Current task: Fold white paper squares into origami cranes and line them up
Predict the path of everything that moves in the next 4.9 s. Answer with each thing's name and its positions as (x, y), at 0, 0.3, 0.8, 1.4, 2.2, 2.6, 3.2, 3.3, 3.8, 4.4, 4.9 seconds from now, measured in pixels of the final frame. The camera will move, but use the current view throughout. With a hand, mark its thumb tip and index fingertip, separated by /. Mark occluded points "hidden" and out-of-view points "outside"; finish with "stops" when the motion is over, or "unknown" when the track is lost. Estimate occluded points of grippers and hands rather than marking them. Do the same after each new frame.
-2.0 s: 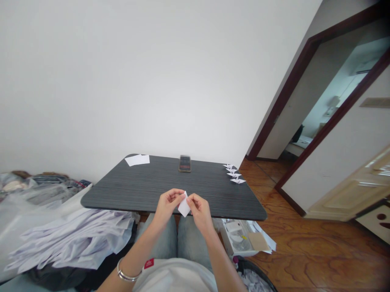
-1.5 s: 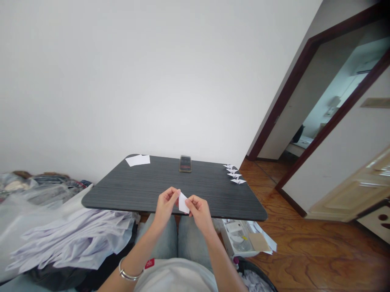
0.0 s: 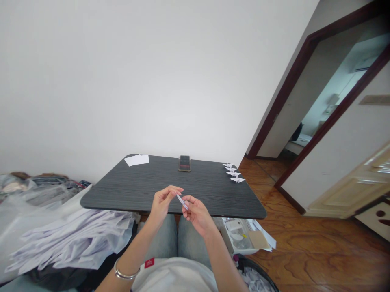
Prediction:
left hand: (176, 189)/(180, 196) (177, 190)/(179, 187) (181, 193)/(181, 188) (186, 198)/(186, 190) (183, 195)/(181, 191) (181, 193)/(180, 192) stops
right hand: (185, 202)/(183, 201) (188, 199)/(190, 196) (188, 199)/(188, 195) (191, 200)/(189, 200) (193, 196)/(193, 202) (185, 202)/(186, 208) (184, 204)/(185, 206) (184, 205)/(185, 206) (184, 203)/(184, 205) (183, 205)/(183, 207) (182, 206)/(183, 207)

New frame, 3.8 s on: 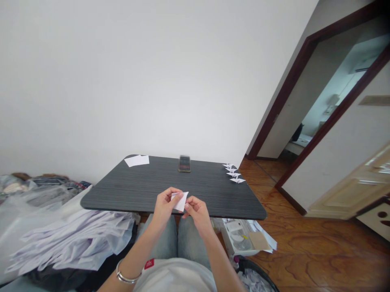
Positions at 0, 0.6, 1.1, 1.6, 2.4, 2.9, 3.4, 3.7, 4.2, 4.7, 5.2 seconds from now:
partly folded white origami paper: (181, 202) (180, 201) (180, 201) (180, 201) (182, 206) (183, 204) (188, 198) (188, 198) (186, 198) (183, 198) (183, 199)
left hand: (184, 194)/(182, 195) (182, 194)/(180, 195) (183, 194)/(181, 195) (182, 195)/(181, 196) (182, 193)/(182, 201) (182, 195)/(182, 194) (184, 201)/(188, 196) (184, 203)/(188, 200) (181, 200)/(187, 191) (176, 200)/(186, 189) (179, 199)/(186, 189)
right hand: (184, 204)/(184, 206) (183, 206)/(183, 207) (182, 207)/(183, 208) (182, 207)/(184, 207) (187, 204)/(188, 203) (186, 203)/(186, 206) (189, 200)/(187, 198) (190, 200)/(189, 197) (189, 199)/(188, 197) (186, 200)/(185, 197) (185, 201)/(185, 194)

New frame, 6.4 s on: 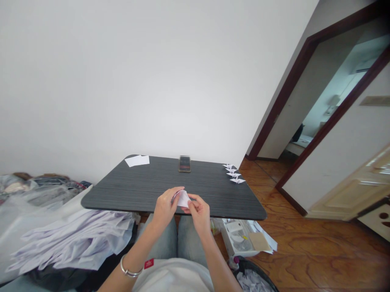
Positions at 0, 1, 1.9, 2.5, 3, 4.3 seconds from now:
left hand: (180, 194)/(184, 190) (177, 198)/(183, 200) (182, 195)/(186, 190) (183, 196)/(186, 193) (186, 201)/(185, 190) (189, 202)/(192, 196)
right hand: (188, 200)/(186, 196) (188, 199)/(189, 198) (186, 202)/(187, 203) (186, 203)/(187, 204) (190, 201)/(190, 203) (193, 200)/(192, 203)

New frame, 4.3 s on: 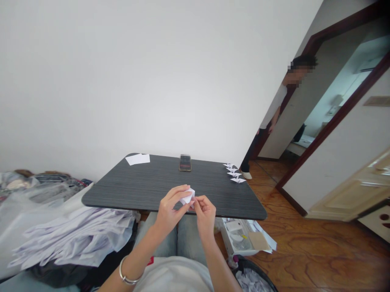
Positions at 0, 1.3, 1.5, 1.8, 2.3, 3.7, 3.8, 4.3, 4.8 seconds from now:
left hand: (190, 201)/(192, 195) (187, 203)/(195, 196) (187, 203)/(194, 194) (189, 202)/(190, 191) (186, 199)/(190, 191) (183, 199)/(187, 191) (183, 198)/(186, 190) (182, 195)/(185, 188) (183, 199)/(189, 192)
right hand: (193, 199)/(193, 202) (194, 198)/(193, 202) (193, 198)/(192, 202) (195, 197)/(193, 201) (193, 197)/(192, 201) (187, 202)/(186, 198) (187, 202)/(185, 198) (186, 203)/(184, 198) (188, 202)/(188, 197)

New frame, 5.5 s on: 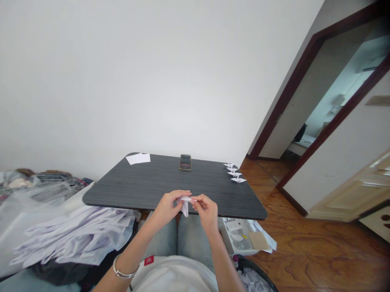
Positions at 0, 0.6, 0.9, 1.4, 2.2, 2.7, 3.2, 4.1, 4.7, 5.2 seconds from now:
partly folded white origami paper: (185, 204) (184, 202) (185, 197) (184, 193) (190, 195) (189, 193) (190, 195) (189, 200) (189, 203) (190, 206)
left hand: (182, 202)/(192, 194) (180, 199)/(189, 195) (183, 194)/(187, 189) (182, 191)/(185, 186) (189, 199)/(186, 195) (187, 195)/(183, 196) (190, 198)/(185, 198) (188, 196)/(186, 197) (190, 198)/(188, 198) (191, 201)/(190, 201)
right hand: (193, 201)/(190, 201) (190, 203)/(186, 204) (189, 203)/(186, 201) (191, 199)/(191, 196) (193, 198)/(197, 193) (193, 199)/(191, 198) (195, 197)/(194, 200) stops

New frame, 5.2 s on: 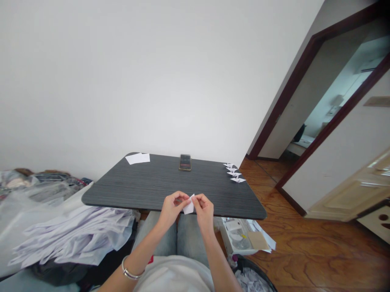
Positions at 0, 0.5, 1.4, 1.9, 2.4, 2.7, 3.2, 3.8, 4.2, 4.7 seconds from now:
partly folded white origami paper: (189, 205) (188, 204) (190, 205) (185, 195) (183, 196) (186, 195) stops
left hand: (190, 200)/(189, 200) (189, 199)/(189, 201) (190, 204)/(187, 197) (185, 194)/(182, 192) (184, 194)/(180, 193) (185, 195)/(181, 196) (187, 197)/(184, 194) (185, 198)/(184, 195) (188, 201)/(188, 196) (187, 199)/(188, 196)

